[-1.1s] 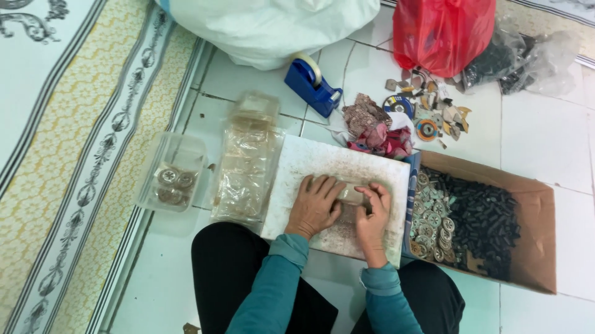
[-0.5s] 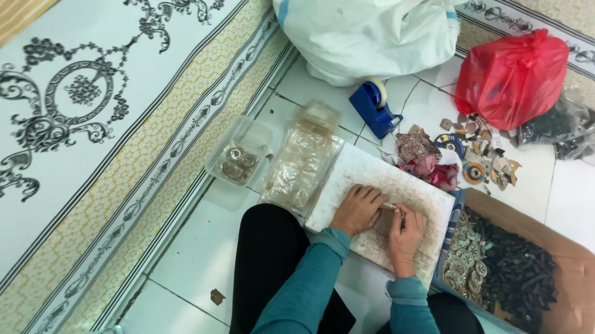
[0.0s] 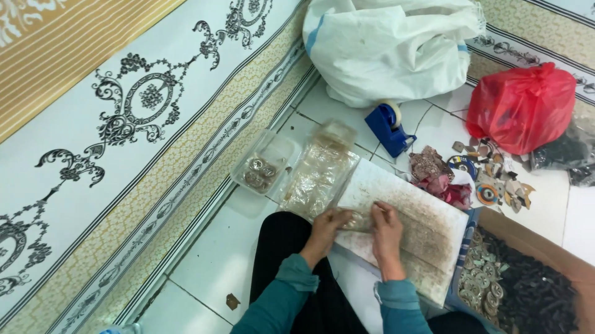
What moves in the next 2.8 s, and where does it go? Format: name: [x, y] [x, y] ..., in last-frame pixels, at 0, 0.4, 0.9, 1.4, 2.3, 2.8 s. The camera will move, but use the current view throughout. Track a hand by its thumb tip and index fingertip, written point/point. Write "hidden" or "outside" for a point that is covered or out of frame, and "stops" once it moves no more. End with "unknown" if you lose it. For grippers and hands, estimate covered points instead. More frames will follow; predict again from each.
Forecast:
small clear plastic packet of round metal ornaments: [357, 220] [327, 204] [279, 179] [269, 164] [278, 162] [278, 162]
left hand: [354, 211]/[347, 216] [325, 209]/[313, 198] [278, 173]/[273, 174] [262, 157]/[248, 157] [407, 221]/[417, 211] [407, 226]/[418, 217]
right hand: [374, 205]/[376, 201] [339, 204]/[345, 193] [334, 213]/[334, 200] [323, 209]/[318, 204] [454, 213]/[452, 204] [440, 185]/[433, 192]

